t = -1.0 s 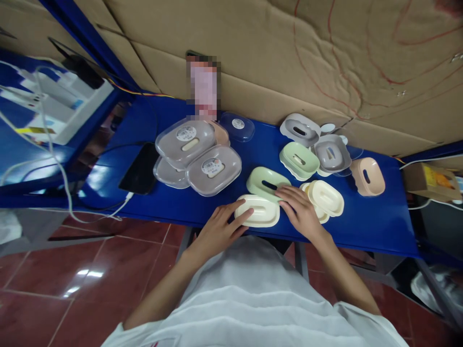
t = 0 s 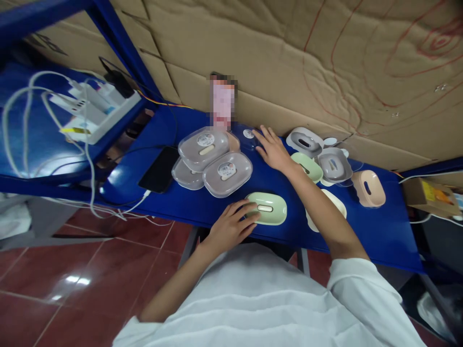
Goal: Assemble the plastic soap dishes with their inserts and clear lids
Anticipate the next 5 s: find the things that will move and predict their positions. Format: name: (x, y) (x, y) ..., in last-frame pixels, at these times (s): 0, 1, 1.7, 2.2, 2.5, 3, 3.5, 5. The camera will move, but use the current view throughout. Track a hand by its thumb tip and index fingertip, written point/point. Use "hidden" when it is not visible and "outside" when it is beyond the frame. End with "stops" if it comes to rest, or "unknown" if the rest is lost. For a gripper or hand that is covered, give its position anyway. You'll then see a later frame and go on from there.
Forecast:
green slotted soap dish: (265, 208) (268, 204) (264, 154) stops
green slotted soap dish: (308, 167) (308, 167) (304, 166) (268, 196) (276, 194) (273, 205) (275, 204) (271, 205)
cream soap dish tray: hidden hidden hidden (290, 201) (283, 214) hidden hidden hidden
clear lid with sticker: (250, 138) (269, 202) (264, 151) stops
left hand: (253, 224)/(260, 217) (257, 215)/(256, 190) (258, 222)/(266, 204) (267, 217)/(274, 209) (273, 212)/(281, 204) (264, 223)/(275, 219) (265, 220)/(277, 215) (260, 217)/(265, 187)
right hand: (258, 149)/(254, 135) (277, 223)/(269, 209) (293, 172)/(297, 159) (283, 222)/(282, 207) (293, 216)/(315, 196) (283, 225)/(280, 216) (302, 214)/(298, 201) (273, 228)/(263, 219)

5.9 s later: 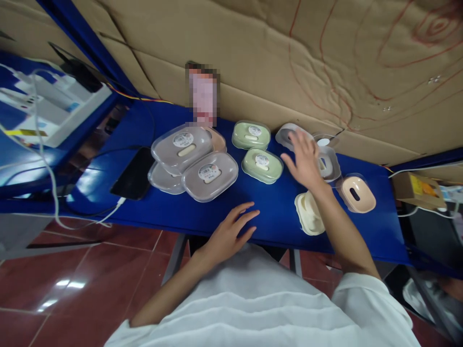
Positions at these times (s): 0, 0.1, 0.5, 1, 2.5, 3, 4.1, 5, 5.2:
gray slotted soap dish: (291, 136) (292, 138) (277, 199) (258, 208) (242, 204) (240, 227) (249, 211) (258, 216) (255, 217)
gray slotted soap dish: (328, 165) (328, 165) (328, 165) (331, 162) (294, 189) stops
cream soap dish tray: (309, 170) (309, 170) (309, 170) (309, 170) (312, 163) (277, 226) hidden hidden hidden
clear lid with sticker: hidden hidden hidden hidden (328, 165) (328, 165) (328, 165) (262, 213) (257, 214)
left hand: (252, 227)/(260, 213) (255, 227)/(264, 213) (262, 226)/(269, 209) (249, 223)/(257, 215) (233, 221)/(242, 213) (228, 245)/(235, 232) (240, 228)/(247, 222) (248, 232)/(257, 206) (249, 232)/(253, 202)
right hand: (281, 158)/(286, 136) (297, 144)/(305, 128) (287, 210)/(275, 206) (326, 179)/(332, 167) (312, 172)/(309, 170) (272, 247)/(259, 241) (312, 189)/(307, 177) (261, 227)/(262, 200) (255, 237)/(251, 212)

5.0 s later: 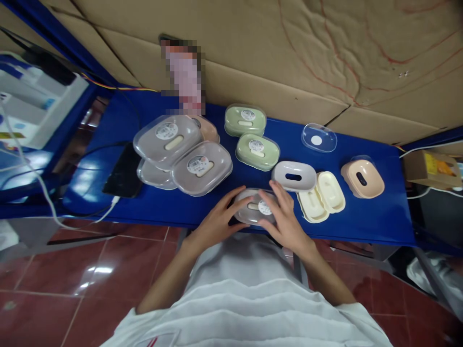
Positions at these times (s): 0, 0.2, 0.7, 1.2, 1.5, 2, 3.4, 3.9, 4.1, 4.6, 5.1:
gray slotted soap dish: (255, 207) (253, 208) (258, 200) (246, 111) stops
gray slotted soap dish: (294, 176) (294, 176) (294, 176) (294, 176) (291, 176) (256, 194) (268, 205) (258, 201) (256, 196) (263, 203) (260, 203)
cream soap dish tray: (312, 204) (312, 204) (312, 204) (312, 204) (312, 204) (312, 204) (270, 189) hidden hidden hidden hidden
clear lid with sticker: (258, 205) (254, 206) (258, 199) (248, 105) stops
clear lid with sticker: (319, 138) (319, 138) (319, 138) (319, 138) (319, 138) (319, 137) (302, 159) (302, 159) (301, 160) (287, 196) (262, 201)
left hand: (247, 224)/(254, 198) (247, 224)/(249, 193) (245, 225)/(235, 192) (242, 220)/(248, 203) (249, 219)/(258, 203) (246, 216)/(254, 203) (258, 225)/(264, 214) (248, 218)/(255, 207) (244, 214)/(252, 203) (254, 219)/(256, 189) (253, 221)/(256, 199)
right hand: (259, 219)/(259, 191) (254, 228)/(248, 204) (261, 216)/(254, 195) (252, 131)/(251, 99) (285, 192)/(285, 175) (317, 153)/(315, 143) (281, 224)/(283, 206) (276, 210)/(270, 194) (299, 178)/(301, 167) (309, 183)/(297, 179) (267, 219)/(260, 197)

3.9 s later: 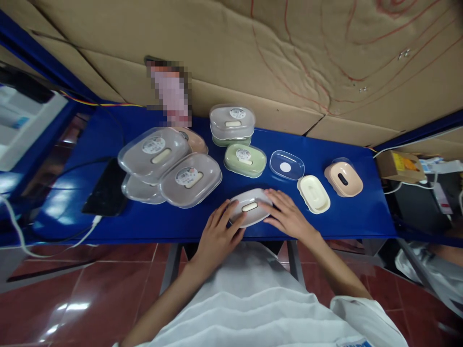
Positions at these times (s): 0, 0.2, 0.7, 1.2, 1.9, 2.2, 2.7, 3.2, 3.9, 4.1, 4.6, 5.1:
gray slotted soap dish: (250, 207) (247, 203) (254, 209) (252, 209) (260, 169) (247, 155) stops
peach slotted soap dish: (344, 178) (344, 178) (344, 178) (344, 178) (344, 178) (344, 178) (344, 178) (311, 180) (266, 203) (266, 204) (263, 205) (260, 203)
cream soap dish tray: (313, 194) (313, 194) (313, 194) (313, 194) (313, 194) (313, 194) (288, 205) (273, 201) hidden hidden hidden hidden
clear lid with sticker: (287, 165) (287, 165) (277, 200) (253, 207) (260, 167) (248, 151) stops
clear lid with sticker: (343, 167) (343, 167) (343, 167) (343, 167) (343, 167) (343, 167) (343, 167) (343, 167) (343, 167) (343, 167) (280, 188) (262, 202)
left hand: (241, 225)/(247, 214) (237, 222)/(244, 210) (247, 226)/(246, 196) (246, 228)/(247, 206) (241, 228)/(236, 203) (244, 233)/(248, 214) (267, 229)/(277, 214) (251, 219)/(258, 212) (252, 218)/(259, 205) (253, 220)/(260, 204) (255, 221)/(248, 189) (253, 219)/(250, 190)
right hand: (267, 215)/(260, 200) (287, 182)/(288, 172) (296, 187)/(285, 183) (259, 225)/(251, 203) (260, 191)/(256, 167) (257, 175)/(256, 143) (295, 217)/(299, 196) (311, 195)/(308, 185) (269, 224)/(259, 215) (295, 205)/(295, 191) (293, 205)/(292, 189) (267, 222)/(261, 208)

